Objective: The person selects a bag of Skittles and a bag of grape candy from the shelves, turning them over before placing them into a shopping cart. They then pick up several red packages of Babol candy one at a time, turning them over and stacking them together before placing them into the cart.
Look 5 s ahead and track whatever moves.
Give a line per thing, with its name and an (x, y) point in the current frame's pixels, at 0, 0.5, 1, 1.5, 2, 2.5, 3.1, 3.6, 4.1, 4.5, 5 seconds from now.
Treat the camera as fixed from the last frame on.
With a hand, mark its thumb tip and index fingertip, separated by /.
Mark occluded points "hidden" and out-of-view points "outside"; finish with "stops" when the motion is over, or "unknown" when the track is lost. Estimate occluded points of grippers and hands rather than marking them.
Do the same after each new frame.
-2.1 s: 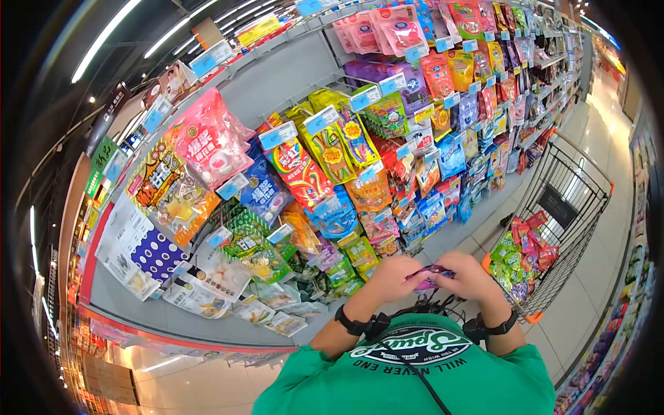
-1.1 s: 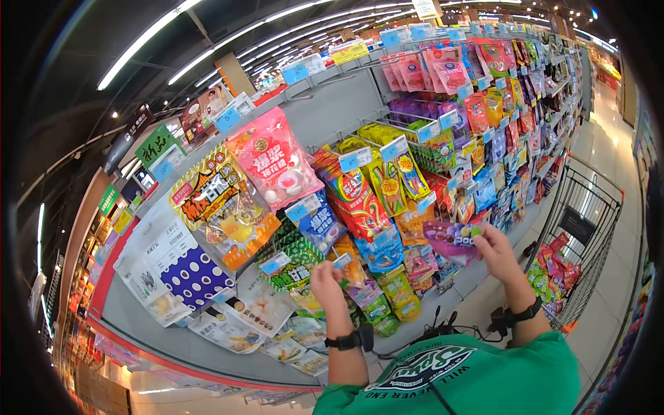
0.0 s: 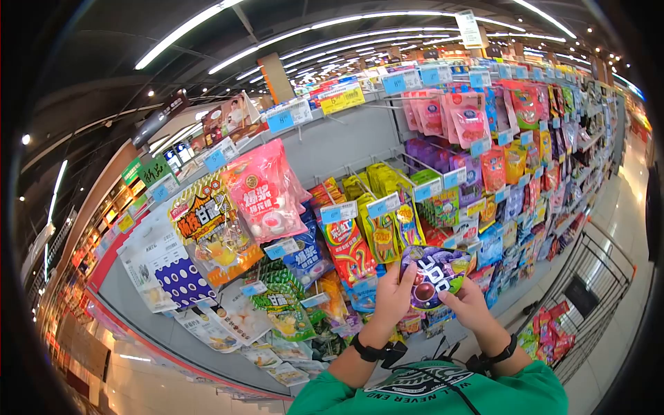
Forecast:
purple grape candy bag: (436, 275) (460, 251) (494, 239) (512, 240) (517, 257) (505, 285) (456, 323) (447, 342) (466, 338) (497, 324) (510, 313)
left hand: (413, 267)/(415, 268) (454, 264)/(442, 248) (499, 270)/(499, 256) (507, 258)/(503, 251) (509, 273)/(504, 267) (494, 304)/(492, 294) (437, 341)/(441, 330) (425, 361)/(430, 351) (444, 357)/(448, 345) (478, 346)/(480, 334) (497, 333)/(496, 320)
right hand: (442, 295)/(439, 280) (467, 269)/(465, 258) (497, 258)/(488, 249) (517, 257)/(510, 248) (526, 281)/(519, 270) (509, 309)/(502, 298) (452, 351)/(452, 338) (440, 373)/(440, 360) (465, 370)/(461, 357) (497, 355)/(492, 343) (512, 343)/(510, 330)

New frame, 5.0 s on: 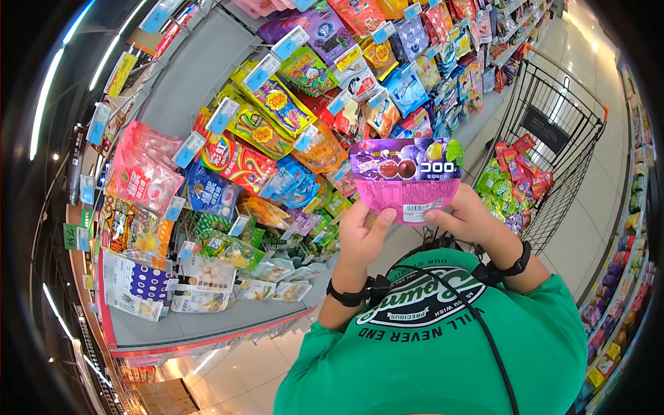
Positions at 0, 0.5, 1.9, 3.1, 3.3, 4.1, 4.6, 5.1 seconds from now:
purple grape candy bag: (407, 177) (421, 153) (383, 138) (415, 149) (415, 147) (431, 150) (470, 151) (485, 151)
left hand: (392, 210)/(391, 191) (405, 186)/(404, 169) (382, 175)/(378, 159) (414, 186)/(409, 175) (414, 185)/(409, 171) (439, 182)/(416, 155) (474, 179)/(463, 158) (494, 180)/(484, 165)
right hand: (425, 218)/(416, 200) (435, 195)/(426, 180) (405, 161)/(401, 161) (437, 174)/(435, 176) (438, 173)/(435, 174) (455, 188)/(450, 179) (487, 182)/(479, 174) (500, 182)/(490, 175)

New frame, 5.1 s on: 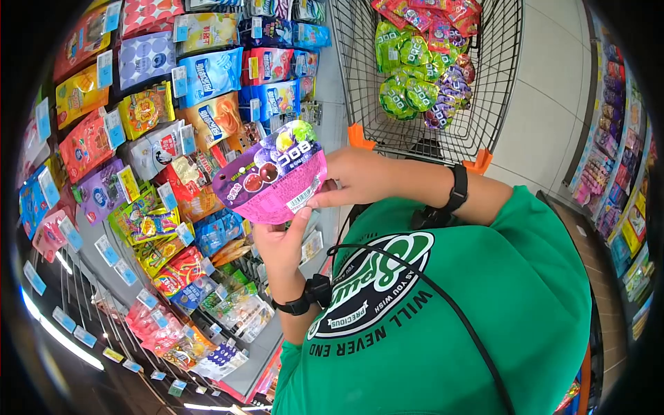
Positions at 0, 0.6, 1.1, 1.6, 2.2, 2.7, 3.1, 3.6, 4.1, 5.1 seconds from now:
purple grape candy bag: (272, 174) (291, 184) (304, 153) (312, 180) (261, 227) (262, 234) (259, 215) (260, 195) (251, 208) (244, 296)
left hand: (307, 209)/(288, 188) (301, 218)/(275, 203) (313, 229)/(298, 220) (310, 219)/(299, 204) (268, 252)/(264, 237) (268, 258)/(263, 239) (285, 243)/(274, 220) (302, 225)/(299, 206) (281, 233)/(300, 218) (265, 296)/(282, 282)
right hand: (316, 208)/(306, 191) (318, 225)/(305, 192) (328, 217)/(307, 195) (329, 206)/(308, 190) (283, 224)/(271, 215) (277, 231)/(267, 221) (286, 220)/(274, 206) (299, 201)/(289, 183) (292, 220)/(281, 202) (276, 299)/(271, 283)

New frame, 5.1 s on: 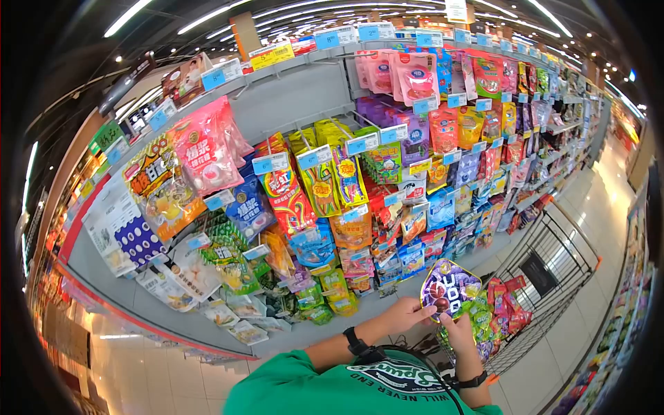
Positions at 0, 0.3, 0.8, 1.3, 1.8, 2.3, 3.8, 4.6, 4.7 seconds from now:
purple grape candy bag: (449, 288) (433, 301) (392, 301) (383, 296) (383, 298) (425, 292) (474, 324) stops
red Babol candy packet: hidden hidden hidden hidden hidden hidden (494, 323) (476, 332) (477, 337)
left hand: (435, 307)/(434, 316) (417, 318)/(417, 324) (379, 311)/(386, 312) (359, 303)/(369, 306) (361, 306)/(371, 312) (390, 314)/(394, 310) (460, 316)/(453, 315) (474, 319)/(480, 302) (475, 329)/(481, 318)
right hand: (443, 315)/(441, 307) (427, 326)/(427, 318) (385, 324)/(389, 316) (368, 325)/(372, 319) (372, 326)/(374, 320) (426, 309)/(420, 309) (491, 320)/(488, 322) (495, 338)/(489, 345) (494, 344)/(488, 352)

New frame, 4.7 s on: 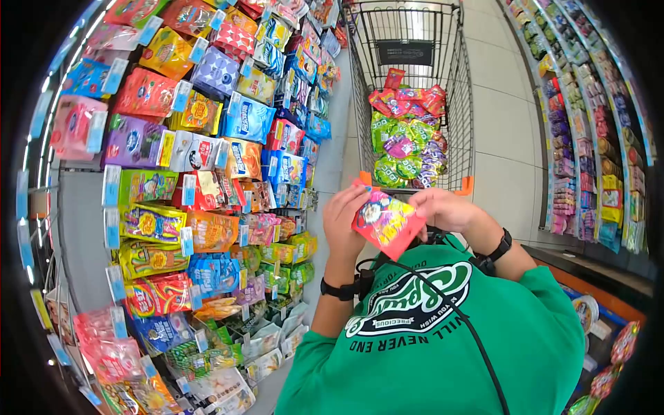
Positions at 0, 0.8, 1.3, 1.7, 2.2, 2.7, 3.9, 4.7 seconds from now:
red Babol candy packet: (387, 220) (568, 219) (605, 188) (608, 140) (579, 53) (510, 11) outside outside
left hand: (377, 209)/(368, 194) (557, 264)/(555, 249) (603, 227)/(597, 216) (610, 174)/(605, 169) (578, 70)/(581, 71) (520, 32)/(520, 28) (521, 9)/(512, 9) (521, 16)/(500, 6)
right hand: (416, 207)/(418, 220) (580, 236)/(571, 230) unknown

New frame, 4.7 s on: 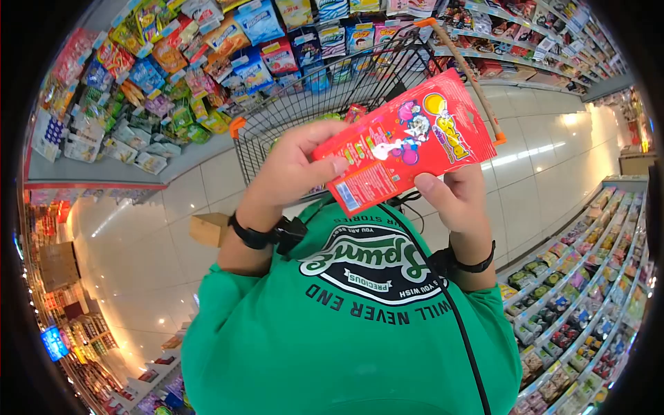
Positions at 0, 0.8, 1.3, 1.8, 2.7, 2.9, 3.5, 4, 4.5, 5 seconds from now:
red Babol candy packet: (403, 143) (218, 152) (231, 130) (285, 109) (297, 163) (297, 163) (304, 179) (238, 285) (232, 311) (175, 310)
red Babol candy packet: hidden hidden hidden hidden (372, 136) (379, 132) (299, 167) (199, 266) (185, 304) (197, 330)
left hand: (345, 159)/(357, 125) (185, 159)/(187, 131) (196, 141)/(195, 117) (278, 124)/(276, 117) (305, 176)/(300, 167) (306, 175)/(301, 167) (250, 193)/(266, 180) (170, 288)/(182, 265) (160, 315)/(166, 288) (157, 337)/(158, 304)
right hand: (411, 184)/(404, 159) (237, 187)/(227, 162) (258, 143)/(262, 136) (340, 107)/(340, 117) (377, 147)/(379, 148) (385, 136)/(386, 134) (335, 143)/(308, 129) (251, 289)/(229, 233) (227, 336)/(188, 256) (263, 349)/(225, 330)

